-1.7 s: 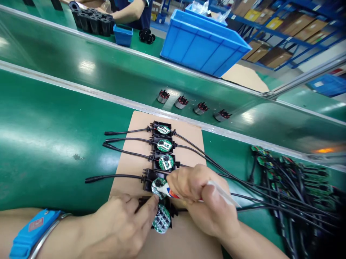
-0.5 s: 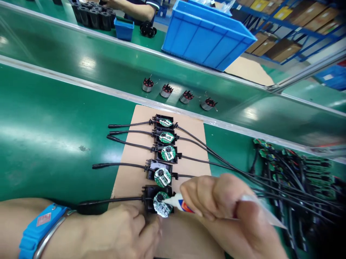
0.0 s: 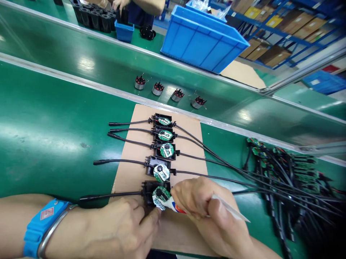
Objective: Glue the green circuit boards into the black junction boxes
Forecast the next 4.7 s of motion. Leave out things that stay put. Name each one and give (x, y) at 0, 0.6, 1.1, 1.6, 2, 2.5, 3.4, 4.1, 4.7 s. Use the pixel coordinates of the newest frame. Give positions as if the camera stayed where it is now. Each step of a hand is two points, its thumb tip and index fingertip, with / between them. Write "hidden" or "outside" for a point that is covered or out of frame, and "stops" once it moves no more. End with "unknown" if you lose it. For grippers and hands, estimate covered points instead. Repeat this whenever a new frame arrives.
white glue tube: (200, 208) (203, 197) (211, 210) (187, 201) (231, 127) (227, 139) stops
left hand: (149, 236)/(160, 223) (149, 234)/(162, 223) (144, 237)/(163, 221) (199, 199)/(200, 189) (231, 172)/(213, 161) (131, 195)/(134, 190) (141, 202)/(147, 201) (140, 198)/(134, 205) (139, 220)/(154, 197)
right hand: (221, 205)/(206, 216) (219, 188)/(206, 202) (243, 221)/(219, 221) unknown

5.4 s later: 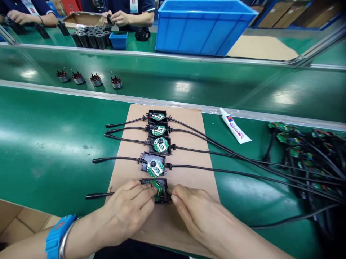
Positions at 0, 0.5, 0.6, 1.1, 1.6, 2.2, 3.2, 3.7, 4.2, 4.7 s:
left hand: (147, 206)/(156, 201) (148, 208)/(165, 191) (153, 211)/(165, 191) (151, 209)/(161, 192) (132, 159)/(135, 159) (136, 158)/(141, 163) (136, 162)/(142, 159) (146, 168)/(154, 166) (148, 173)/(153, 173) (149, 177)/(164, 168)
right hand: (176, 195)/(175, 206) (183, 196)/(175, 200) (182, 195)/(174, 197) (178, 191)/(174, 196) (180, 168)/(175, 166) (178, 176)/(169, 178) (163, 175)/(153, 161) (174, 175)/(166, 169) (175, 169)/(173, 177) (175, 167)/(171, 171)

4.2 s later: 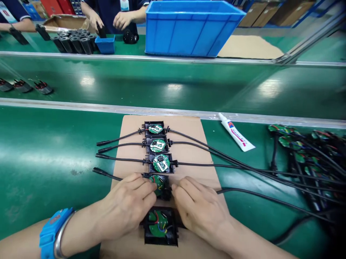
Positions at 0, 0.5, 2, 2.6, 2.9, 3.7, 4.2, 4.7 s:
black junction box with wired green circuit board: (159, 186) (160, 186) (156, 194) stops
left hand: (149, 202)/(155, 200) (150, 206)/(166, 192) (136, 165)/(142, 166) (143, 163)/(148, 165) (144, 160)/(148, 162) (141, 165)/(144, 169) (156, 173)/(163, 174) (152, 177)/(158, 177)
right hand: (180, 194)/(178, 204) (179, 191)/(174, 195) (197, 176)/(187, 171) (176, 177)/(167, 173) (174, 179)/(164, 173) (172, 183)/(164, 175) (183, 177)/(178, 176) (179, 173)/(177, 178)

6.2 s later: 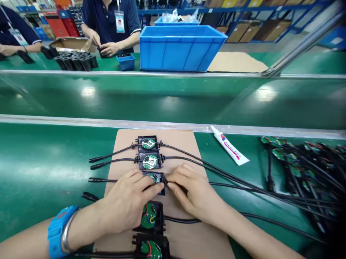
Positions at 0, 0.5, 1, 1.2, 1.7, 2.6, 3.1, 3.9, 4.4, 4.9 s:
black junction box with wired green circuit board: (155, 182) (154, 182) (154, 184) (155, 184) (152, 183) (153, 183) (153, 197) stops
left hand: (141, 199)/(163, 185) (142, 200)/(162, 186) (140, 199)/(164, 185) (145, 202)/(163, 185) (143, 215)/(168, 195) (149, 220)/(168, 189) (129, 159)/(131, 160) (134, 161)/(139, 160) (135, 161)/(136, 165) (132, 167)/(136, 168)
right hand: (172, 183)/(170, 188) (173, 187)/(167, 189) (174, 187)/(167, 185) (173, 191)/(168, 191) (175, 189)/(166, 186) (174, 186)/(171, 194) (173, 159)/(170, 159) (159, 166)/(154, 160) (163, 170)/(153, 167) (159, 171)/(154, 171)

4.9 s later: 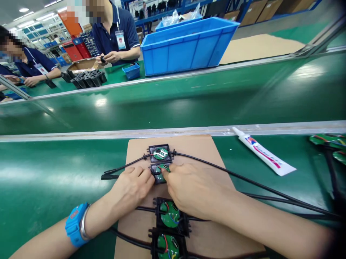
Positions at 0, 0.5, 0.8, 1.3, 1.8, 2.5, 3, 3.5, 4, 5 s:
black junction box with wired green circuit board: (161, 173) (165, 174) (165, 176) (167, 178) (167, 176) (163, 186) stops
black junction box with wired green circuit board: (160, 153) (160, 153) (160, 153) (160, 153) (160, 153) (160, 154) (160, 155) (159, 163) stops
left hand: (145, 182)/(149, 182) (155, 186)/(163, 184) (151, 189)/(161, 188) (153, 194)/(170, 176) (154, 192)/(168, 180) (140, 157)/(140, 160) (148, 156)/(146, 158) (145, 160)/(148, 161) (142, 169)/(144, 169) (156, 173)/(161, 175)
right hand: (175, 186)/(169, 185) (187, 186)/(184, 182) (180, 180)/(181, 188) (182, 178)/(186, 187) (180, 175)/(179, 177) (182, 155)/(180, 158) (174, 152)/(171, 155) (172, 167)/(164, 168) (172, 171)/(168, 173) (174, 164)/(175, 169)

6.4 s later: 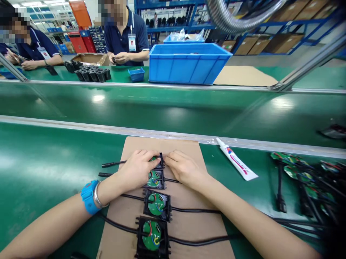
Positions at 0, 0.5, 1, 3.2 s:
black junction box with wired green circuit board: (152, 236) (152, 236) (149, 243) hidden
black junction box with wired green circuit board: (156, 160) (146, 160) (151, 164) hidden
left hand: (148, 165)/(161, 160) (138, 159)/(138, 161) (104, 258)/(111, 248) outside
right hand: (169, 162)/(164, 162) (138, 171)/(142, 171) outside outside

